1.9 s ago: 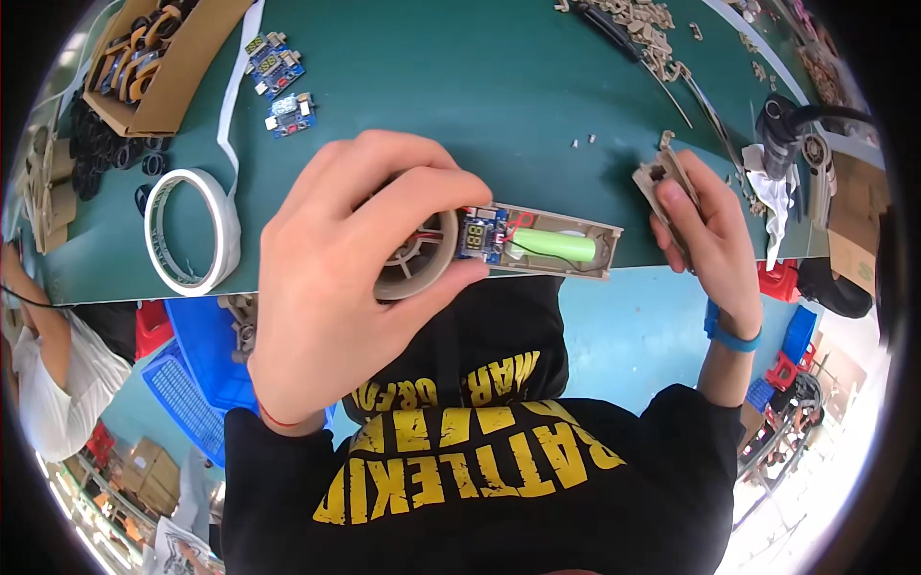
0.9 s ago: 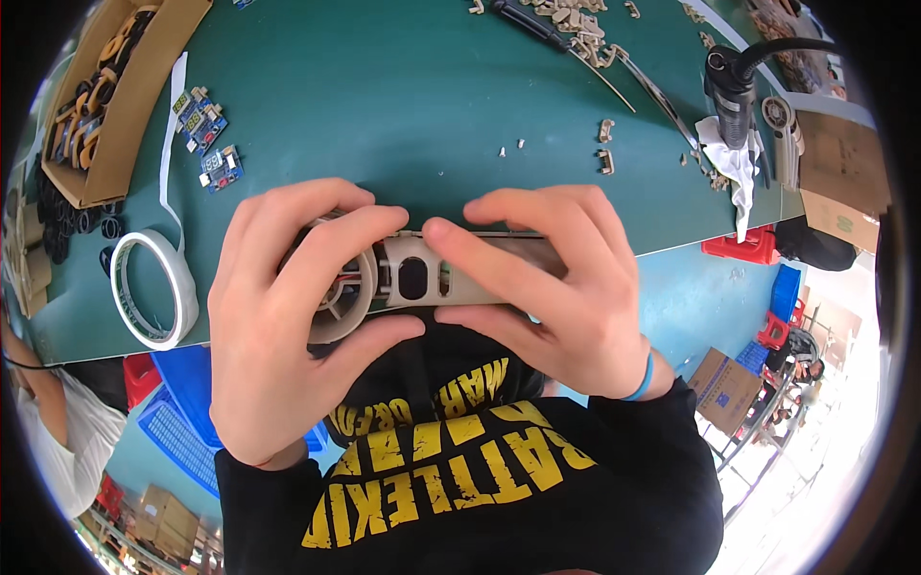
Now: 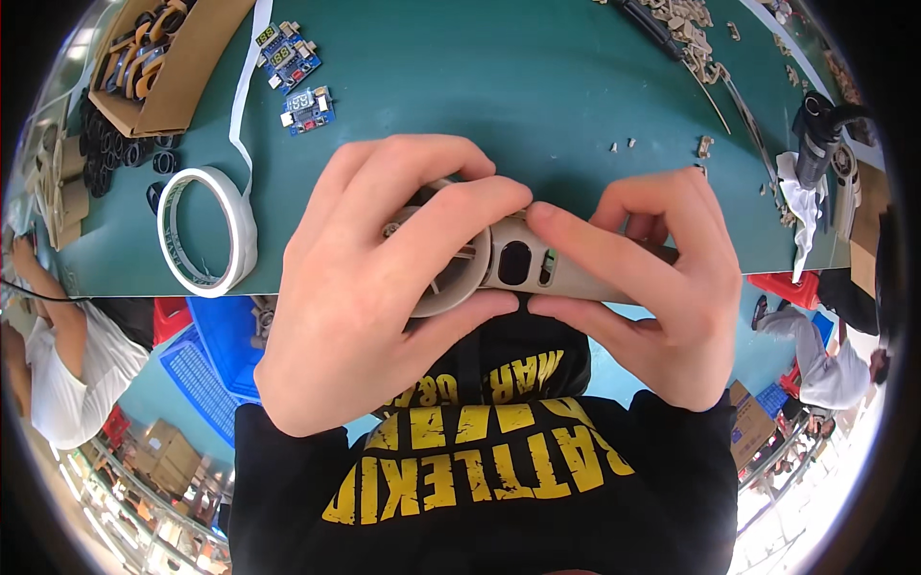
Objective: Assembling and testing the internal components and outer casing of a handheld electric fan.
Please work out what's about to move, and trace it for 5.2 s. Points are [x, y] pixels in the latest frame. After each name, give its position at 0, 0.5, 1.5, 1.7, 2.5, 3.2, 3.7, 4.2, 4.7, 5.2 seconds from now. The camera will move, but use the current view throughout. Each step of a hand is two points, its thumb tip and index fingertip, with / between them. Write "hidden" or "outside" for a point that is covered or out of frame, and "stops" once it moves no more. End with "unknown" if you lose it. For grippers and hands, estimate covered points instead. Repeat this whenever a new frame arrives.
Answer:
beige handheld fan body: [486, 259] [499, 261] [491, 256] [485, 255] [468, 268] [506, 275] [514, 252] [565, 192] [470, 114] [523, 120]
beige fan handle cover: [561, 270] [585, 278] [570, 267] [561, 270] [544, 315] [548, 344] [541, 343] [564, 294] [476, 218] [509, 212]
small beige button piece: [701, 171] [701, 171] [701, 171] [701, 171] [701, 171] [701, 171] [701, 171] [701, 171] [695, 171] [608, 223]
left hand: [473, 294]/[503, 202] [483, 305]/[509, 208] [455, 284]/[496, 215] [477, 302]/[497, 213] [527, 380]/[380, 115] [549, 382]/[461, 81] [529, 314]/[462, 58] [584, 323]/[570, 146] [459, 168]/[516, 131] [533, 241]/[504, 80]
right hand: [560, 304]/[552, 216] [570, 316]/[573, 216] [607, 285]/[587, 273] [588, 292]/[592, 290] [520, 357]/[524, 304] [530, 347]/[497, 309] [562, 328]/[486, 258] [608, 276]/[524, 220] [708, 184]/[716, 169] [613, 234]/[636, 203]

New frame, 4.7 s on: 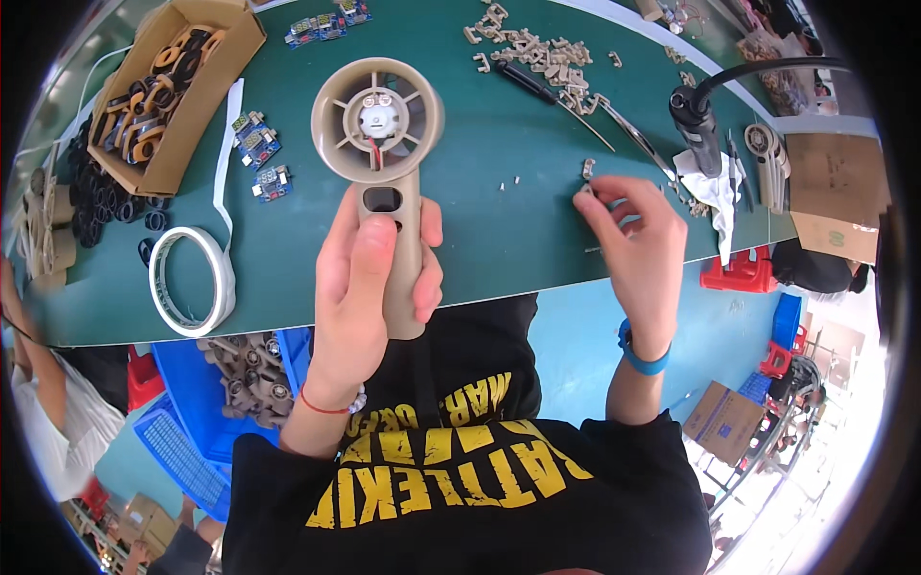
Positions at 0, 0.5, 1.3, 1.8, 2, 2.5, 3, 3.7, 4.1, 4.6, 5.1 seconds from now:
beige handheld fan body: [383, 180] [423, 178] [435, 190] [445, 200] [450, 206] [441, 208] [449, 208] [428, 199] [409, 208] [410, 250] [476, 405]
beige fan handle cover: [394, 252] [422, 247] [423, 252] [430, 258] [434, 268] [424, 263] [430, 261] [419, 259] [410, 268] [487, 297] [494, 377]
small beige button piece: [587, 190] [495, 242] [435, 240] [459, 250] hidden hidden hidden hidden hidden hidden hidden
left hand: [376, 217]/[418, 187] [439, 264]/[410, 150] [442, 262]/[404, 159] [449, 267]/[401, 175] [460, 271]/[400, 165] [429, 257]/[414, 167] [444, 262]/[410, 171] [424, 249]/[415, 169] [440, 253]/[416, 183] [259, 350]/[337, 198] [514, 425]/[535, 391]
right hand: [599, 197]/[606, 183] [502, 250]/[509, 221] [458, 263]/[446, 236] [467, 271]/[469, 232] [478, 275]/[482, 234] [491, 260]/[490, 228] [493, 264]/[489, 233] [484, 258]/[475, 237] [493, 270]/[482, 246] [523, 306]/[498, 266] [663, 211]/[682, 172]

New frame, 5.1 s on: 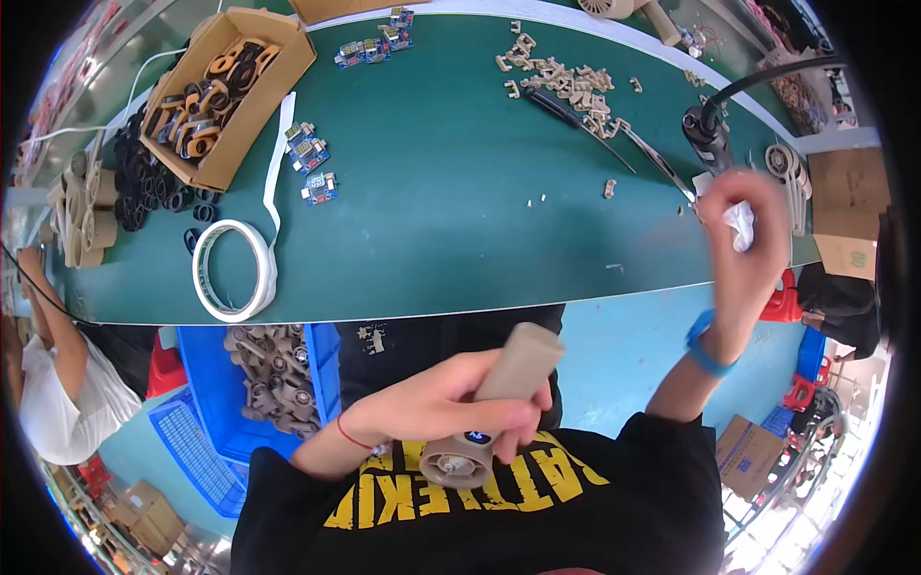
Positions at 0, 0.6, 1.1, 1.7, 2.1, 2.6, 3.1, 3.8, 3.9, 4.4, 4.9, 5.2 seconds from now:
beige handheld fan body: [492, 407] [472, 397] [469, 384] [460, 358] [481, 326] [488, 342] [491, 364] [510, 392] [511, 394] [477, 380] [465, 363] [455, 341]
beige fan handle cover: [511, 381] [475, 405] [469, 391] [459, 368] [481, 341] [486, 357] [490, 373] [517, 402] [518, 403] [492, 389] [462, 374] [456, 355]
black electric screwdriver: [708, 141] [751, 121] [670, 106] [688, 137] [718, 271] [712, 327] [737, 362] [707, 375] [699, 374] [706, 249] [709, 233] [712, 286]
tiny silver screw: [544, 198] [544, 198] [544, 198] [547, 218] [522, 328] [528, 343] [556, 368] [537, 392] hidden hidden hidden hidden
tiny silver screw: [530, 203] [530, 203] [530, 203] [530, 203] [530, 203] [530, 203] [530, 203] [530, 203] [530, 203] [530, 203] [538, 234] [528, 318]
left hand: [526, 427]/[549, 398] [504, 413]/[500, 406] [499, 394]/[493, 391] [512, 363]/[505, 347] [539, 340]/[547, 312] [548, 359]/[553, 336] [530, 374]/[526, 355] [539, 402]/[525, 387] [524, 409]/[524, 386] [505, 383]/[504, 386] [505, 367]/[504, 340] [518, 341]/[524, 311]
right hand: [674, 226]/[691, 189] [799, 108]/[719, 32] [767, 95]/[683, 31] [795, 134]/[712, 57] [858, 239]/[824, 197] [856, 309]/[843, 259] [836, 396]/[824, 386] [812, 421]/[798, 417] [803, 424]/[786, 421] [849, 291]/[799, 234] [833, 284]/[780, 184] [839, 263]/[822, 247]

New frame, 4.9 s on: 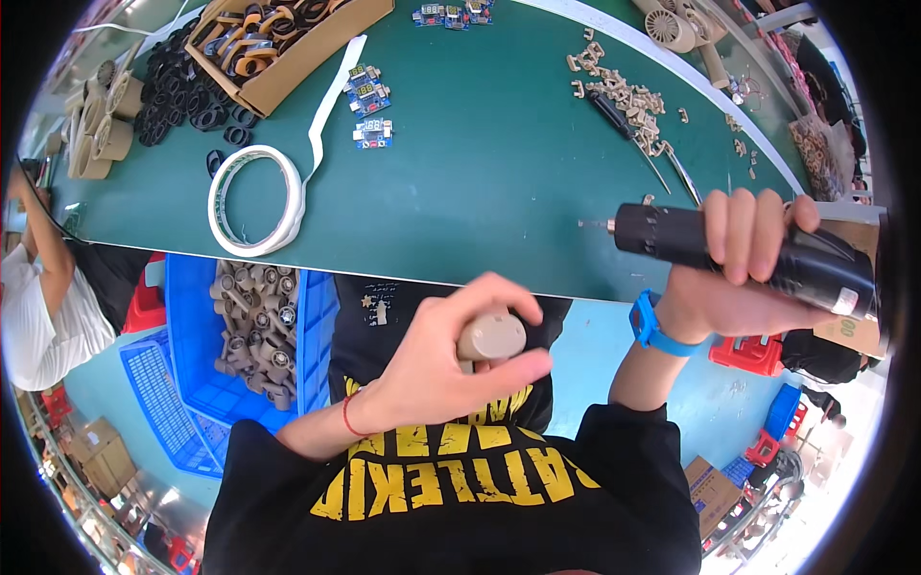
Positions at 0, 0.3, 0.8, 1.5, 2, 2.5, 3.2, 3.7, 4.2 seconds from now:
beige handheld fan body: [491, 338] [488, 313] [502, 334] [448, 331] [461, 341] [487, 336] [439, 287] [426, 213] [477, 165]
beige fan handle cover: [486, 349] [486, 327] [469, 333] [446, 342] [469, 349] [504, 341] [429, 231] [388, 173] [436, 183]
black electric screwdriver: [741, 252] [737, 299] [715, 319] [713, 322] [676, 328] [695, 321] [737, 200] [745, 170] hidden
tiny silver screw: [580, 224] [557, 304] [544, 312] [526, 322] [509, 328] hidden hidden hidden hidden
left hand: [532, 348]/[534, 321] [551, 323]/[565, 293] [540, 345]/[538, 326] [496, 333]/[482, 319] [503, 344]/[487, 335] [532, 345]/[506, 332] [422, 135]/[450, 194] [338, 100]/[372, 129] [294, 146]/[337, 197]
right hand: [836, 320]/[810, 218] [845, 299]/[834, 280] [812, 310]/[793, 283] [798, 361]/[793, 335] [800, 369]/[790, 353] [796, 359]/[791, 310] [754, 153]/[728, 140] [565, 230]/[562, 157] [580, 136]/[555, 90]

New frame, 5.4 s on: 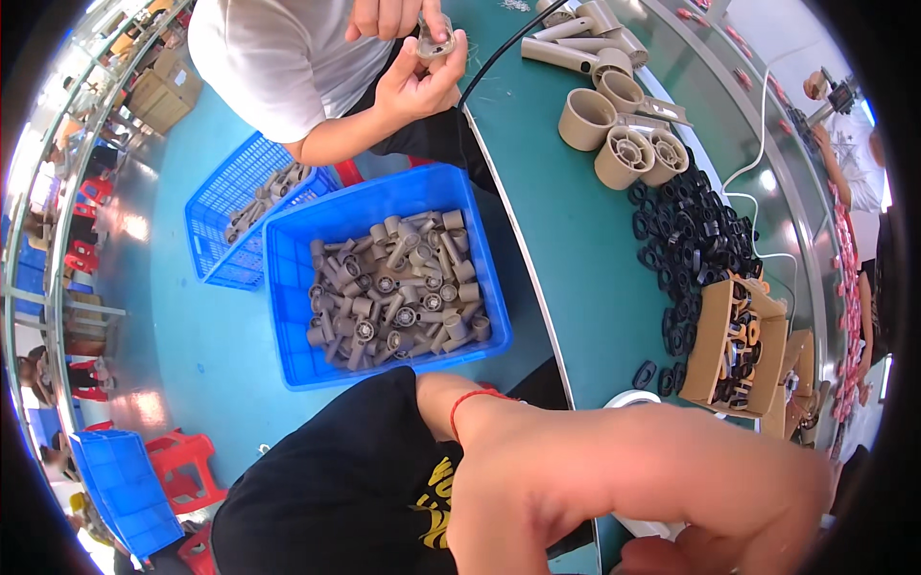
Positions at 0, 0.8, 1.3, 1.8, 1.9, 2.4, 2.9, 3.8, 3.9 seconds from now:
beige handheld fan body: hidden [648, 527] [638, 523] [630, 522] [632, 524] stops
beige fan body with lit circuit board: hidden hidden hidden hidden [443, 68] hidden hidden [473, 11] [470, 9]
left hand: outside/[715, 572] [597, 465]/[612, 424] [517, 124]/[463, 49] [548, 90]/[532, 20] [546, 84]/[532, 21] [512, 16]/[514, 4] [491, 6]/[496, 3] [486, 42]/[483, 12] [485, 39]/[479, 9]
right hand: [647, 556]/[674, 536] [667, 545]/[676, 524] [660, 539]/[680, 516] [644, 537]/[666, 516] [646, 536]/[670, 515] [649, 546]/[670, 512] [647, 550]/[669, 514] [658, 553]/[674, 516] [661, 553]/[676, 515]

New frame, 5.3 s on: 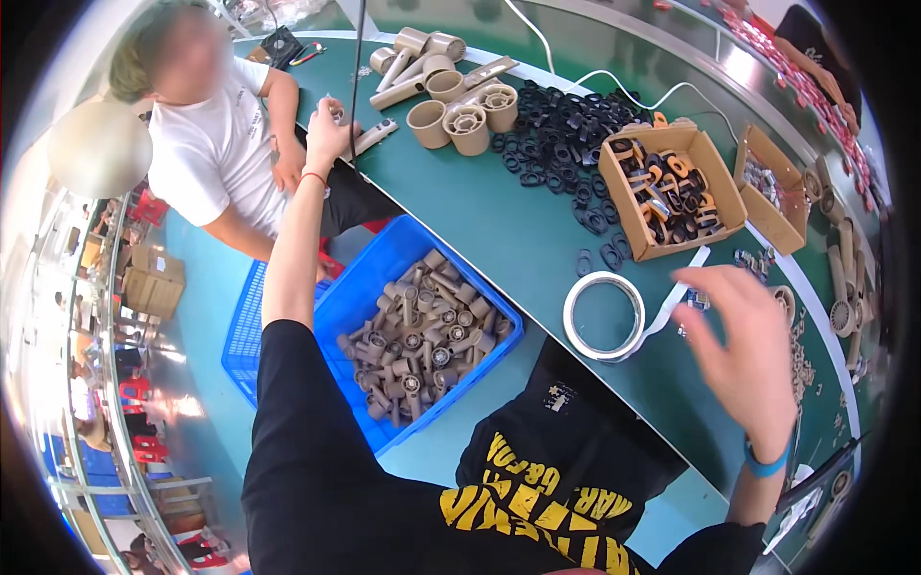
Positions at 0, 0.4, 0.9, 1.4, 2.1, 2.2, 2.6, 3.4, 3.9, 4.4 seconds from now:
beige fan body with lit circuit board: [337, 118] [278, 204] [320, 330] [450, 356] [661, 409] [667, 402] [678, 380] [676, 386] [674, 388] [671, 392]
beige fan handle cover: [374, 137] [374, 137] [400, 126] [532, 223] [777, 375] [780, 378] [778, 374] [764, 391] [762, 404] [760, 411]
left hand: [357, 124]/[337, 106] [293, 255]/[281, 220] [306, 416]/[275, 391] [384, 419]/[388, 417] [619, 424]/[653, 427] [624, 420]/[660, 420] [641, 400]/[680, 399] [644, 395]/[697, 368] stops
right hand: [694, 308]/[695, 277] [417, 165]/[405, 148] [375, 150]/[391, 135] [572, 252]/[555, 197] [778, 413]/[772, 350] [778, 418]/[775, 355] [770, 414]/[767, 340] [761, 421]/[771, 376] [758, 441]/[770, 396] [757, 453]/[771, 407]

